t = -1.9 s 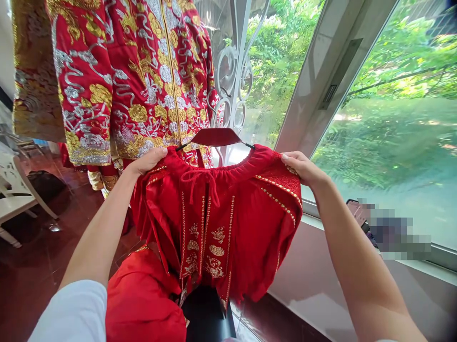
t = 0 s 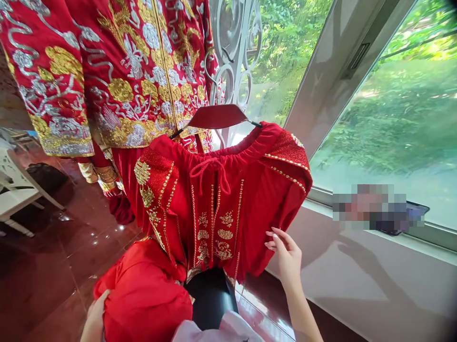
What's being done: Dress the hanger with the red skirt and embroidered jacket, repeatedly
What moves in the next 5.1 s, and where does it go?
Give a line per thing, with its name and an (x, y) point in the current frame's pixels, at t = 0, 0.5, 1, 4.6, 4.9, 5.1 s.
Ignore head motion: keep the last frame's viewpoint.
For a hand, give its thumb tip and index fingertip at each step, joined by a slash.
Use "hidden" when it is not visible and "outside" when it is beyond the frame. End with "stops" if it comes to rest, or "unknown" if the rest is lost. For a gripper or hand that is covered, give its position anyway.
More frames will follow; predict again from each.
red jacket with gold embroidery: hidden hidden (191, 324) (150, 217) (150, 220) (161, 224)
right hand: (274, 234)/(272, 230) (221, 270)/(216, 231) outside/(193, 255) (189, 118)/(181, 124) (180, 124)/(182, 126) (179, 118)/(181, 120)

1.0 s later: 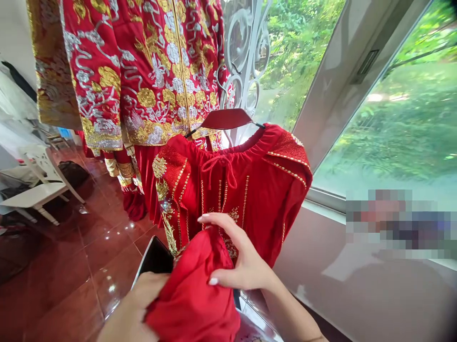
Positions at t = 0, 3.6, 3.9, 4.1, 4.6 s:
red jacket with gold embroidery: (196, 290) (170, 192) (170, 193) (178, 196) (186, 198)
right hand: (208, 292)/(201, 226) (202, 119)/(195, 125) (194, 125)/(195, 127) (193, 119)/(194, 121) (200, 146)/(211, 150)

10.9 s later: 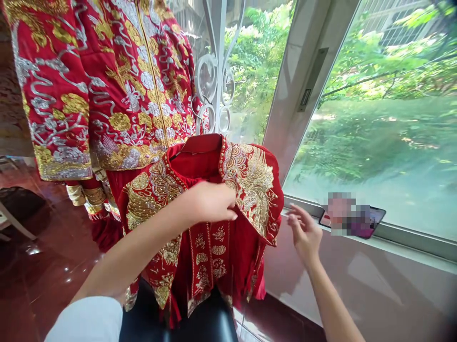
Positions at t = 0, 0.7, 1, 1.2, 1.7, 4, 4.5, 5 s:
red jacket with gold embroidery: (232, 181) (225, 190) (241, 196) (235, 202) (229, 202) (209, 186) (202, 190) (190, 198)
left hand: (242, 208)/(232, 210) (240, 154)/(240, 147) (249, 157)/(250, 149) (244, 160)/(244, 152) (219, 169)/(217, 171) unknown
right hand: (285, 215)/(284, 204) (253, 144)/(258, 156) (303, 150)/(303, 167) (295, 191)/(292, 191) (288, 188)/(296, 165) (293, 200)/(296, 195) unknown

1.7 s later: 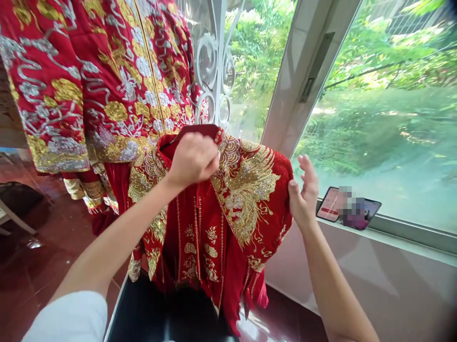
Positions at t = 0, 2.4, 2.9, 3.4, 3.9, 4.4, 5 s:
red jacket with gold embroidery: (228, 195) (208, 180) (201, 184) (189, 191) (194, 203) (206, 209) (208, 208)
right hand: (288, 180)/(296, 157) (291, 193)/(294, 188) unknown

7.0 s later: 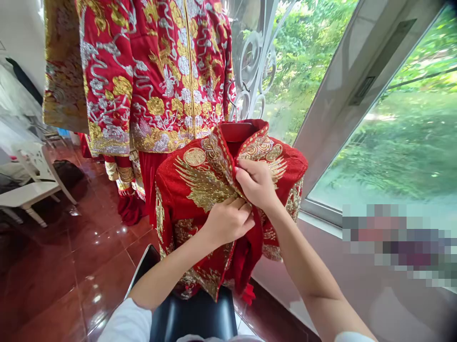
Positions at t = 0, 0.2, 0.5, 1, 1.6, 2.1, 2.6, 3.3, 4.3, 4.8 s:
red jacket with gold embroidery: (225, 195) (230, 201) (229, 194) (226, 196) (229, 195) (228, 185) (227, 187) (230, 187) stops
left hand: (248, 214)/(245, 216) (225, 198)/(227, 199) (211, 229)/(207, 220) (192, 246)/(191, 238) (220, 245)/(224, 242) (190, 256)/(191, 260) (200, 272)/(199, 268) (220, 276)/(214, 270) (222, 275)/(216, 265) (219, 276)/(217, 273)
right hand: (236, 173)/(249, 185) (222, 178)/(228, 185) (243, 224)/(243, 217) (243, 239)/(257, 226) (230, 265)/(226, 248) (261, 253)/(266, 251) (250, 272)/(250, 266) (232, 283)/(235, 268) (229, 275)/(233, 265) (230, 273)/(230, 275)

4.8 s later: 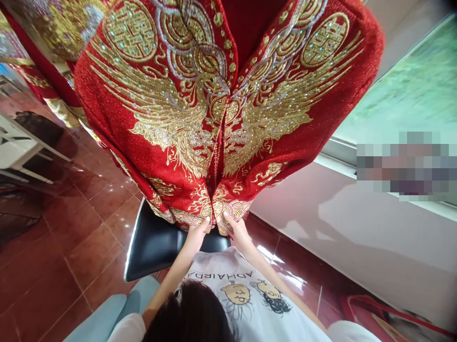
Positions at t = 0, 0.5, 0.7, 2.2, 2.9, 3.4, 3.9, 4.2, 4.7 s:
red jacket with gold embroidery: (225, 123) (224, 124) (223, 123) (219, 140) (216, 141) (221, 142) (220, 141) (220, 143) (220, 135)
left hand: (211, 218)/(210, 215) (211, 218)/(209, 217) (213, 219)/(208, 223) (209, 211)/(207, 212) (28, 174)/(111, 164) (135, 73)/(118, 62) (118, 39)/(107, 60) (133, 50)/(119, 51) (133, 36)/(122, 38)
right hand: (223, 215)/(223, 215) (212, 219)/(217, 226) (213, 221)/(212, 227) (215, 179)/(221, 184) (342, 54)/(335, 38) outside/(338, 56) (338, 30)/(310, 37) (313, 42)/(316, 33) (334, 32)/(343, 19)

